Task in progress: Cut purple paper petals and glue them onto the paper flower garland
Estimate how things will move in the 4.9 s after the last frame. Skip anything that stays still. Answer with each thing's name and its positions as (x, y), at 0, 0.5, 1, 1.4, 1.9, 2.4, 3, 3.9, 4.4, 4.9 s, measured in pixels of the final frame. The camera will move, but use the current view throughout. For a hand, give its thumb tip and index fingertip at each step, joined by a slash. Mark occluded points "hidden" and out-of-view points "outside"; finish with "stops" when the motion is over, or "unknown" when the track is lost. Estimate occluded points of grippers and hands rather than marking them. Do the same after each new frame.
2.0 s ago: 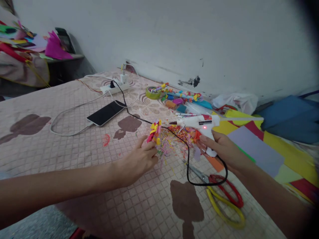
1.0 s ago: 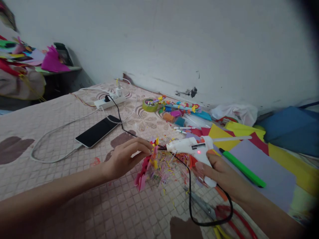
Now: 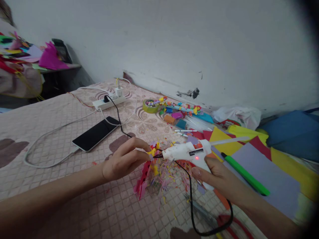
white hot glue gun: (194, 153) (194, 153) (183, 124) (177, 125) (178, 127) (177, 127) (177, 126) (178, 126) (177, 126) (174, 125)
left hand: (145, 159)/(150, 161) (145, 157)/(149, 159) (152, 136)/(150, 138) (156, 140)/(156, 142) (156, 139)/(154, 140) (150, 142)/(147, 142) (149, 144)/(147, 145) (150, 145)/(147, 146) (150, 145)/(149, 144) (150, 146)/(150, 141)
right hand: (191, 167)/(204, 177) (190, 167)/(204, 177) (181, 132)/(185, 139) (175, 133)/(177, 138) (175, 135)/(177, 139) (175, 135)/(178, 139) (176, 135)/(176, 138) (176, 134)/(177, 138) (176, 135)/(176, 138) (172, 132)/(173, 135)

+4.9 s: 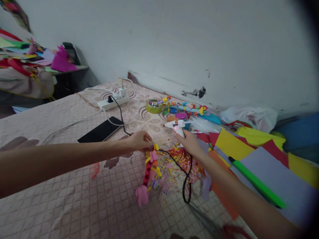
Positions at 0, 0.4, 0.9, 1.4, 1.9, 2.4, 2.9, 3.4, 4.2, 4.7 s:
left hand: (151, 147)/(152, 142) (153, 148)/(153, 141) (155, 148)/(154, 145) (153, 146)/(152, 144) (155, 147)/(153, 146) (156, 148)/(154, 146) (156, 147)/(154, 146) (156, 147)/(154, 148) stops
right hand: (175, 133)/(176, 137) (169, 131)/(171, 132) (174, 136)/(175, 132) (166, 148)/(160, 147) (164, 150)/(157, 150) stops

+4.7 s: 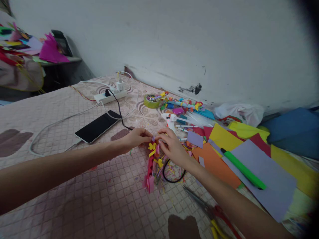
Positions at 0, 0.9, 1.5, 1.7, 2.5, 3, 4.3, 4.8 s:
right hand: (162, 143)/(154, 141) (161, 142)/(155, 141) (162, 143)/(154, 141) (162, 143)/(154, 141) (161, 142)/(153, 141) (161, 143)/(155, 142) (160, 138)/(159, 134) (157, 141)/(156, 135)

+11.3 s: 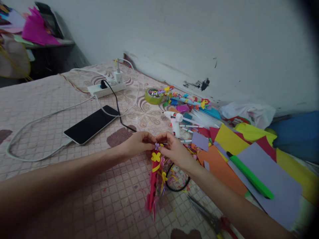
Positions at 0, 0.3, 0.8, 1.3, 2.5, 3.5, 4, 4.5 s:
red paper flower garland: (155, 175) (155, 175) (154, 175) (155, 175) (155, 175) (154, 175) (142, 180) (142, 183)
left hand: (157, 148)/(155, 143) (160, 146)/(156, 144) (157, 148)/(155, 145) (157, 148)/(156, 144) (158, 146)/(156, 144) (156, 144)/(154, 144) (141, 151)/(139, 145) (142, 153)/(139, 143)
right hand: (158, 148)/(156, 140) (157, 147)/(157, 140) (159, 148)/(157, 140) (159, 148)/(157, 140) (156, 145)/(156, 140) (168, 143)/(167, 139) (177, 167)/(175, 162) (148, 176)/(150, 163)

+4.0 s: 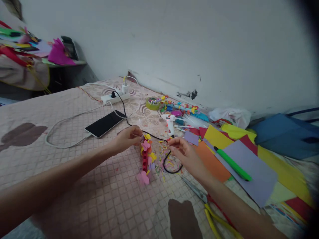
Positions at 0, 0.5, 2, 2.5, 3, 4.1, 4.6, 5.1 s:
red paper flower garland: (146, 158) (146, 158) (145, 135) (146, 128) hidden (140, 134) stops
left hand: (145, 139)/(143, 136) (146, 139)/(143, 134) (144, 139)/(142, 133) (143, 133)/(142, 124) unknown
right hand: (171, 147)/(170, 145) (150, 158)/(152, 149) (204, 179)/(199, 176) (211, 184)/(204, 182) (218, 179)/(213, 178) (199, 161)/(201, 156) (200, 160)/(201, 158) (200, 156)/(203, 157)

